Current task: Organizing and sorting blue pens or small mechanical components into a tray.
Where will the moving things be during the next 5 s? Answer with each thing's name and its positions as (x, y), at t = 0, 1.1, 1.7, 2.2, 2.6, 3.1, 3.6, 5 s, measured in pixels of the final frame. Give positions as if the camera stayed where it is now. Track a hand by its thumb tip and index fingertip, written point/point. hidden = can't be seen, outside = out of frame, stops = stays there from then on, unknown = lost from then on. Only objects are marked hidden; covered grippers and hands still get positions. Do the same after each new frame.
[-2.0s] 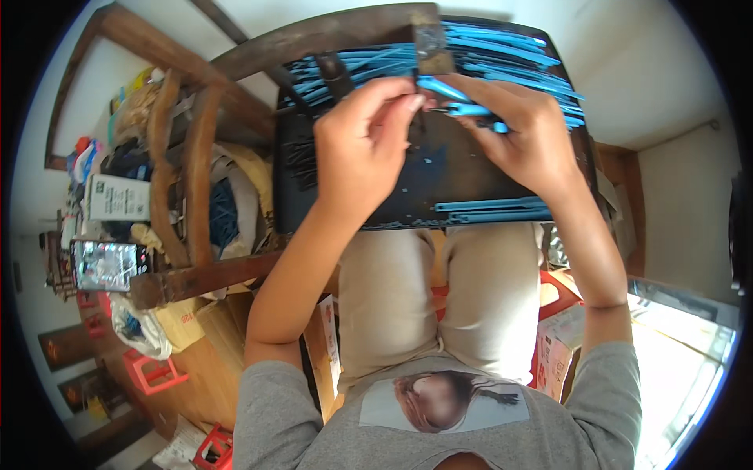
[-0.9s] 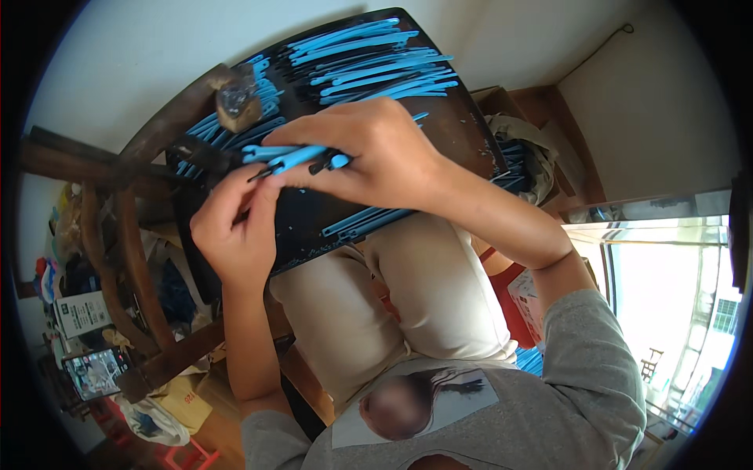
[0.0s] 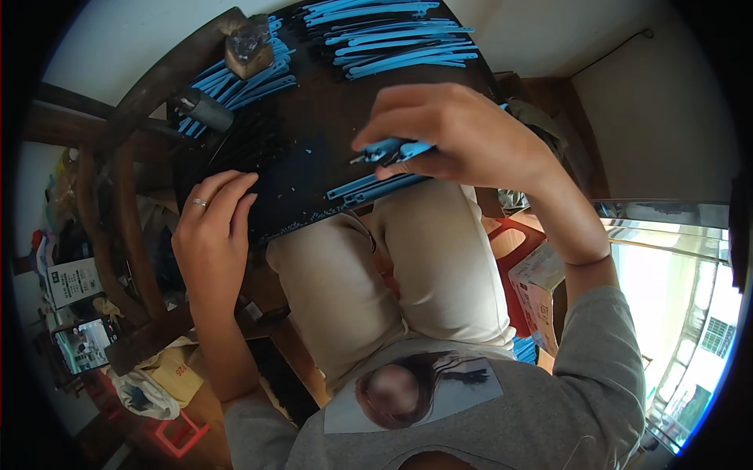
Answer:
bunch of blue and black plastic strips: (395, 150) (379, 147) (347, 91) (366, 80) (374, 69) (376, 71) (362, 84) (359, 85)
blue plastic strip: (365, 182) (339, 135) (284, 75) (292, 69) (301, 65) (302, 65) (297, 71) (283, 74)
thin black plastic piece: hidden (204, 151) (267, 107) (270, 106) (282, 86) (284, 76) (275, 105) (262, 96)
left hand: (246, 195)/(247, 176) (215, 162)/(216, 142) (248, 96)/(250, 81) (265, 87)/(263, 76) (275, 88)/(277, 77) (279, 90)/(278, 74) (266, 100)/(269, 81) (257, 99)/(262, 85)
right hand: (386, 154)/(366, 135) (386, 158)/(359, 128) (370, 99)/(289, 61) (367, 87)/(308, 54) (359, 74)/(314, 47) (357, 77)/(317, 47) (357, 89)/(308, 62) (362, 99)/(297, 62)

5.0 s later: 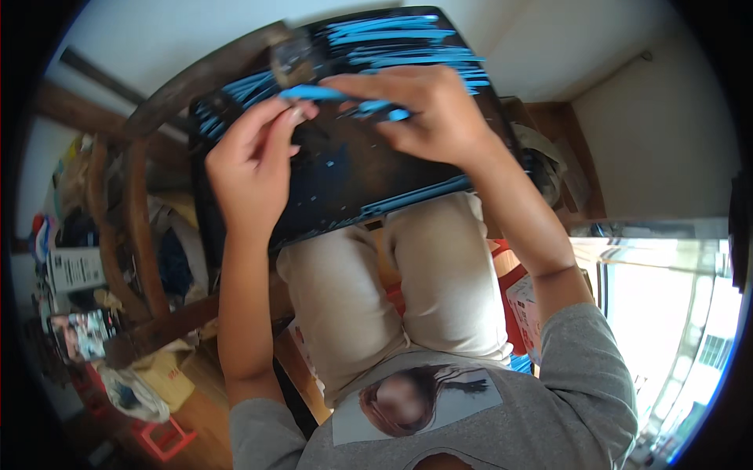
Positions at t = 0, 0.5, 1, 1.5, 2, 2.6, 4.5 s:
bunch of blue and black plastic strips: (384, 109) hidden hidden hidden (590, 217) (684, 221) hidden
left hand: (291, 113)/(295, 100) (281, 138)/(284, 132) (271, 117)/(278, 111) (294, 110)/(299, 104) (232, 172)/(230, 144) unknown
right hand: (384, 122)/(330, 83) (296, 146)/(309, 119) (294, 105)/(294, 81) (340, 49)/(357, 40) (554, 210)/(581, 179) unknown

